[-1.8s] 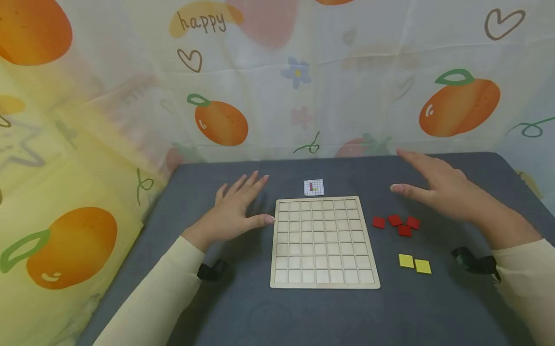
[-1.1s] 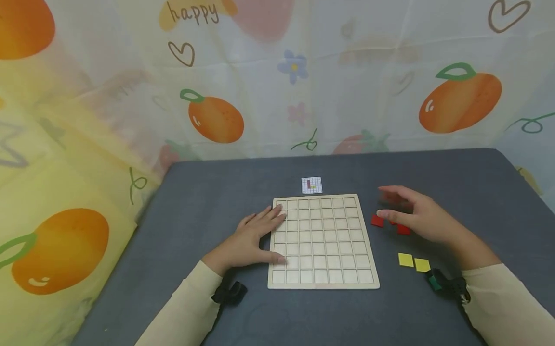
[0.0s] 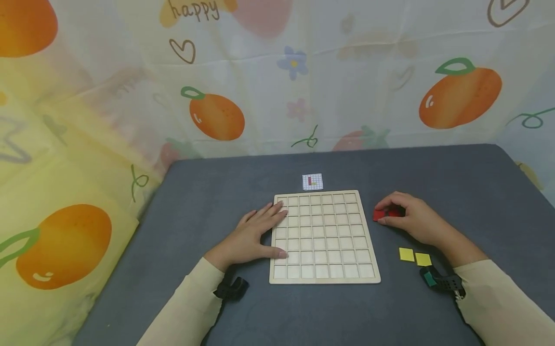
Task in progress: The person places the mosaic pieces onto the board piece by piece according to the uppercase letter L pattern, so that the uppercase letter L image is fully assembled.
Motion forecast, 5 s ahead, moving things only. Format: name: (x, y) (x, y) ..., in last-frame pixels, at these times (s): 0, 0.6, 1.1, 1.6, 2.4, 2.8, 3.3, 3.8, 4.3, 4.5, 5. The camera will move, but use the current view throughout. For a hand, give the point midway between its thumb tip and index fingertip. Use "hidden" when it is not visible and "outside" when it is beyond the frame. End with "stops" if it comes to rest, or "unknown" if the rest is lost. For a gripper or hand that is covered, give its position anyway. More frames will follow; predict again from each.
red square tile: (379, 214) (376, 209) (354, 210) (321, 206) (306, 207) stops
right hand: (370, 216) (367, 209) (348, 210) (316, 207) (302, 204) (302, 206) (300, 209) (297, 195) (322, 173) (339, 171) (385, 172)

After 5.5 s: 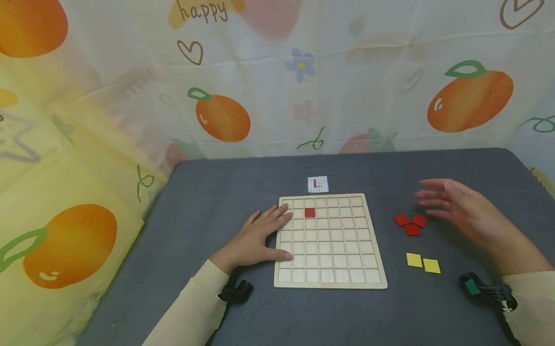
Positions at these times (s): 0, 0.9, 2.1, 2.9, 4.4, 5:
red square tile: (420, 221) (420, 221) (423, 214) (417, 209) (350, 218) (320, 219)
right hand: (421, 186) (413, 209) (413, 213) (407, 207) (343, 218) (315, 218)

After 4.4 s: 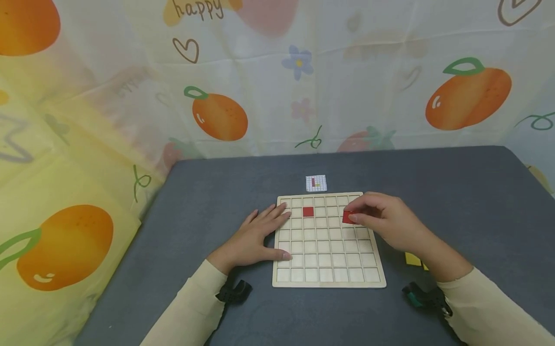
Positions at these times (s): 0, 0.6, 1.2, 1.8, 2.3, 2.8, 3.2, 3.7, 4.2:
red square tile: (349, 217) (319, 218) (310, 221) stops
right hand: (342, 217) (313, 217) (306, 219) (305, 218) (304, 220) (305, 205) (321, 191) (354, 188) (391, 182)

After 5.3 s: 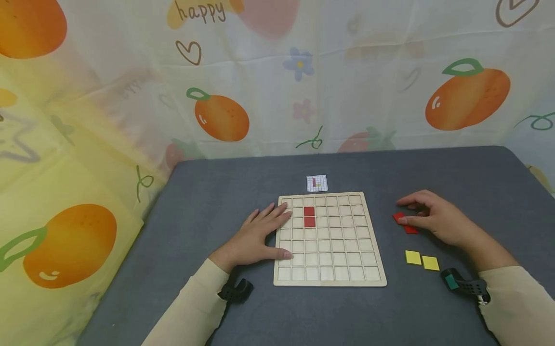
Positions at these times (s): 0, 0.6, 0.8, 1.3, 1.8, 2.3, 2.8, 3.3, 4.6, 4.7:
red square tile: (399, 217) (401, 217) (403, 214) (405, 208) (392, 207) (375, 214) (344, 231) (323, 234) (309, 234) (309, 233)
right hand: (390, 212) (390, 217) (390, 215) (392, 209) (383, 206) (366, 214) (337, 231) (316, 233) (306, 231) (305, 232)

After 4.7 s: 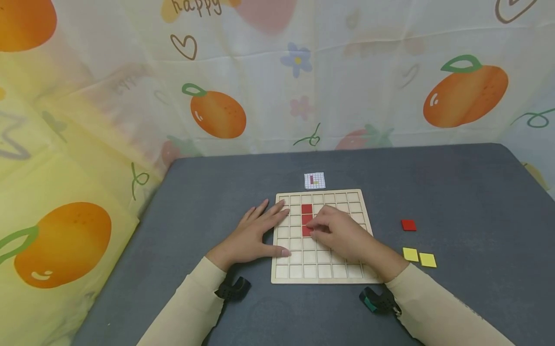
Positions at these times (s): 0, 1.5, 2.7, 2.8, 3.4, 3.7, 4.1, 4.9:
red square tile: (408, 225) (408, 225) (408, 225) (408, 225) (409, 223) (410, 222) (409, 219) (391, 220)
right hand: (303, 230) (327, 197) (404, 196) (404, 200) (400, 222) (399, 222) (400, 217) (384, 219)

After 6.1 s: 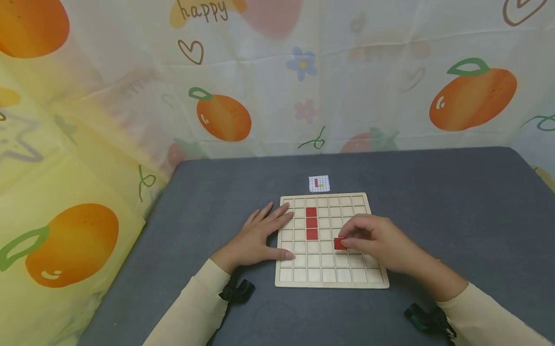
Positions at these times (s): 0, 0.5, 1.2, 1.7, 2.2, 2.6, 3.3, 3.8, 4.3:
red square tile: (341, 244) (317, 245) (312, 246) stops
right hand: (335, 242) (313, 242) (310, 245) (307, 244) (326, 225) (361, 217) (404, 226) (399, 250) (400, 253)

